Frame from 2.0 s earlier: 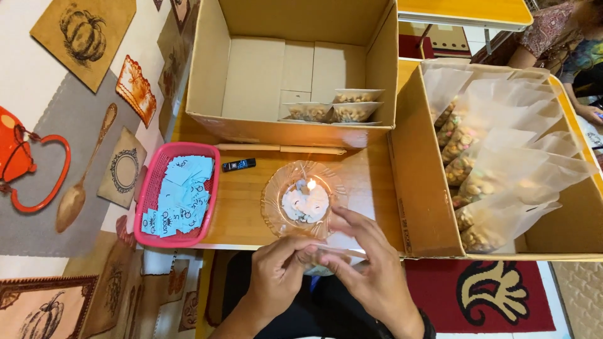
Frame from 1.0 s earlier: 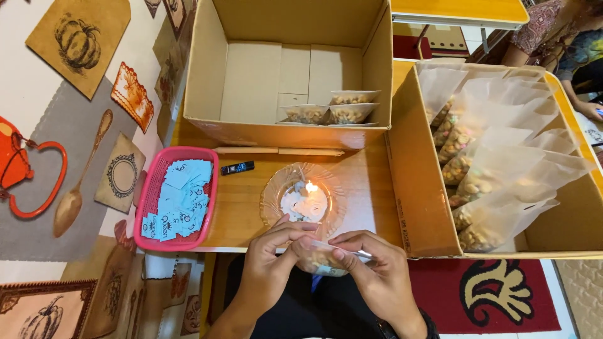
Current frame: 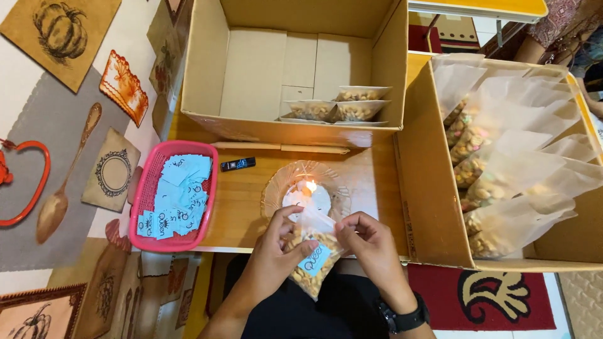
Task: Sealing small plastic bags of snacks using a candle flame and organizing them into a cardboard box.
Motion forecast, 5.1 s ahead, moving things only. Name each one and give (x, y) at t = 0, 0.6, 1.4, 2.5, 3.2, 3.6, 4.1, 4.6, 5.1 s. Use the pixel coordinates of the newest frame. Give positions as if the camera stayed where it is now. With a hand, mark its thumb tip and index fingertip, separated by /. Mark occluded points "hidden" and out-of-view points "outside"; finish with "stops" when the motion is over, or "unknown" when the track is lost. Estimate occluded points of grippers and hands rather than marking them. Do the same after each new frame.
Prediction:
clear snack bag with blue label: (314, 256) (307, 234) (317, 228) (309, 221) (326, 259) (325, 273) (328, 270) (329, 273) (329, 276)
left hand: (317, 243)/(307, 212) (306, 214)/(299, 192) (318, 206)/(310, 189) (309, 201)/(301, 184) (321, 252)/(321, 226) (300, 245)/(328, 237) (271, 234)/(257, 214) (322, 260)/(322, 260) (328, 266)/(307, 218)
right hand: (339, 225)/(337, 232) (334, 209)/(330, 214) (343, 204)/(340, 210) (336, 200)/(330, 201) (340, 247)/(339, 247) (341, 263)/(340, 263) (346, 261)/(345, 261) (343, 267)/(341, 263) (338, 267)/(336, 263)

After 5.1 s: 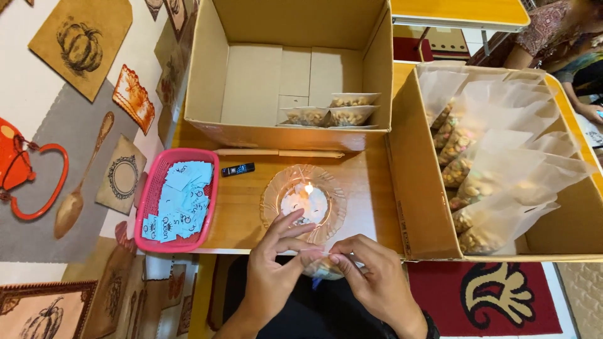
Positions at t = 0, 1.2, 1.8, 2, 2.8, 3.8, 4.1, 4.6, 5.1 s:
clear snack bag with blue label: (324, 266) (321, 264) (316, 256) (315, 253) (316, 250) (324, 225) stops
left hand: (323, 255)/(303, 211) (323, 258)/(327, 250) (298, 254)/(304, 252) (297, 252)/(301, 248) (296, 230)/(306, 234) (296, 216)/(299, 226) (301, 217)/(300, 229) (302, 223)/(297, 233) (298, 228)/(294, 237)
right hand: (333, 257)/(331, 254) (326, 259)/(327, 253) (342, 248)/(347, 249) (341, 251)/(352, 246) (349, 227)/(341, 232) (334, 190)/(330, 198) (332, 186)/(331, 193) (327, 184)/(329, 191) (323, 189)/(330, 198)

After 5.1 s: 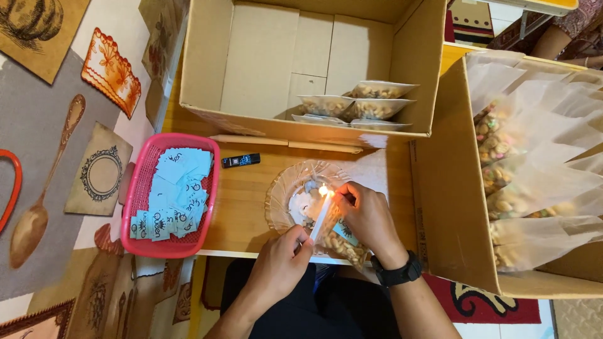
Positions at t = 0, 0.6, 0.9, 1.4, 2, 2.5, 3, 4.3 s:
clear snack bag with blue label: (340, 236) (339, 233) (340, 227) (346, 224) (360, 272) (354, 318) (355, 311) (323, 287)
left hand: (309, 242)/(304, 252) (307, 239)/(303, 250) (309, 231)/(305, 242) (316, 225)/(309, 234) (350, 262)/(351, 254) (352, 302)/(357, 302) (345, 299)/(348, 297) (310, 286)/(317, 281)
right hand: (340, 196)/(347, 209) (341, 194)/(337, 202) (340, 187)/(339, 193) (347, 183)/(346, 188) (376, 244)/(371, 243) (359, 310)/(353, 290) (381, 303)/(357, 275) (403, 284)/(407, 254)

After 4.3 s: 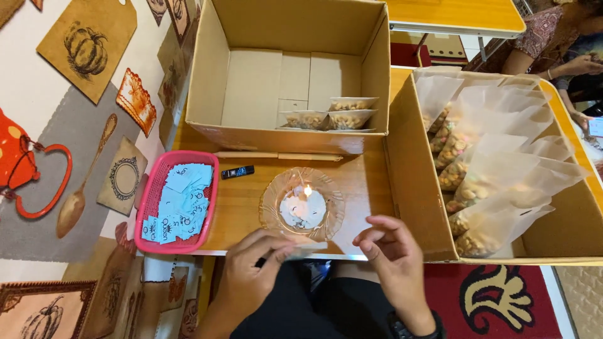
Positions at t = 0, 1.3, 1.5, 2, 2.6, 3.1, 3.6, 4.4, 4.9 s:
clear snack bag with blue label: (300, 251) (313, 263) (313, 262) (314, 261) (309, 262) (306, 262) (297, 238) (304, 225) (306, 224)
left hand: (289, 251)/(294, 247) (303, 247)/(300, 251) (303, 246)/(300, 249) (298, 246)/(297, 250) (301, 248)/(305, 250) (287, 228)/(299, 224) (297, 229)/(290, 199) (303, 208)/(297, 187) (307, 209)/(300, 186)
right hand: (363, 243)/(367, 221) (330, 250)/(325, 247) (332, 251)/(331, 246) (347, 242)/(347, 244) (314, 252)/(314, 250) (318, 237)/(316, 236) (317, 208)/(316, 217) (326, 198)/(320, 207) (325, 199)/(323, 209)

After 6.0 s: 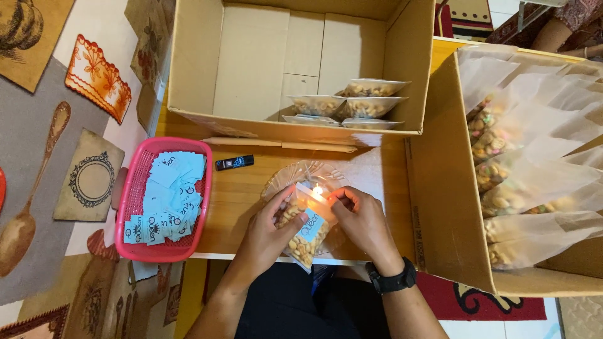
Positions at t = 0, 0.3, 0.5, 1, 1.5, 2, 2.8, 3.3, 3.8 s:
clear snack bag with blue label: (305, 227) (300, 227) (300, 242) (327, 293) (336, 307) (344, 320) (340, 311) (349, 317) (340, 311)
left hand: (310, 216)/(296, 184) (304, 218)/(289, 185) (300, 237)/(290, 199) (315, 289)/(321, 269) (318, 298)/(325, 289) (298, 291)/(319, 262) (309, 295)/(275, 224) (347, 312)/(324, 246) (303, 294)/(305, 261)
right hand: (335, 204)/(330, 207) (335, 206)/(330, 210) (327, 219)/(331, 233) (349, 288)/(345, 285) (365, 302)/(362, 304) (353, 318)/(350, 310) (354, 309)/(349, 301) (349, 312)/(345, 296) (358, 309)/(353, 302)

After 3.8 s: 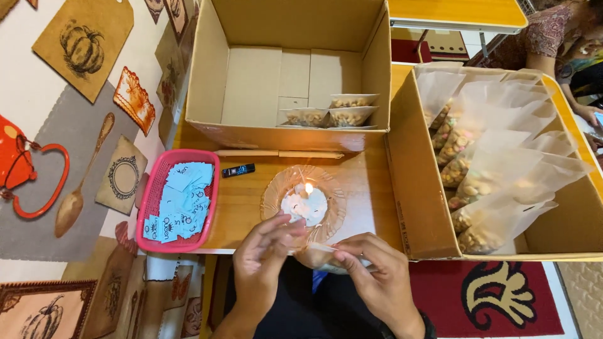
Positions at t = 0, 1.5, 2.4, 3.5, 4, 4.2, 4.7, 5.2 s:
clear snack bag with blue label: (322, 259) (300, 255) (327, 239) (324, 219) stops
left hand: (290, 239)/(293, 220) (283, 234)/(290, 240) (315, 223)/(322, 228) (308, 215)/(308, 226) (299, 219)/(294, 233) (299, 221)/(295, 234) (296, 220)/(290, 235) (294, 216)/(289, 233)
right hand: (336, 255)/(333, 252) (357, 236)/(348, 229) (331, 205)/(328, 208) (324, 185)/(322, 193) (323, 187)/(320, 194) (325, 192)/(322, 197) (319, 189)/(320, 196) (321, 186)/(321, 194)

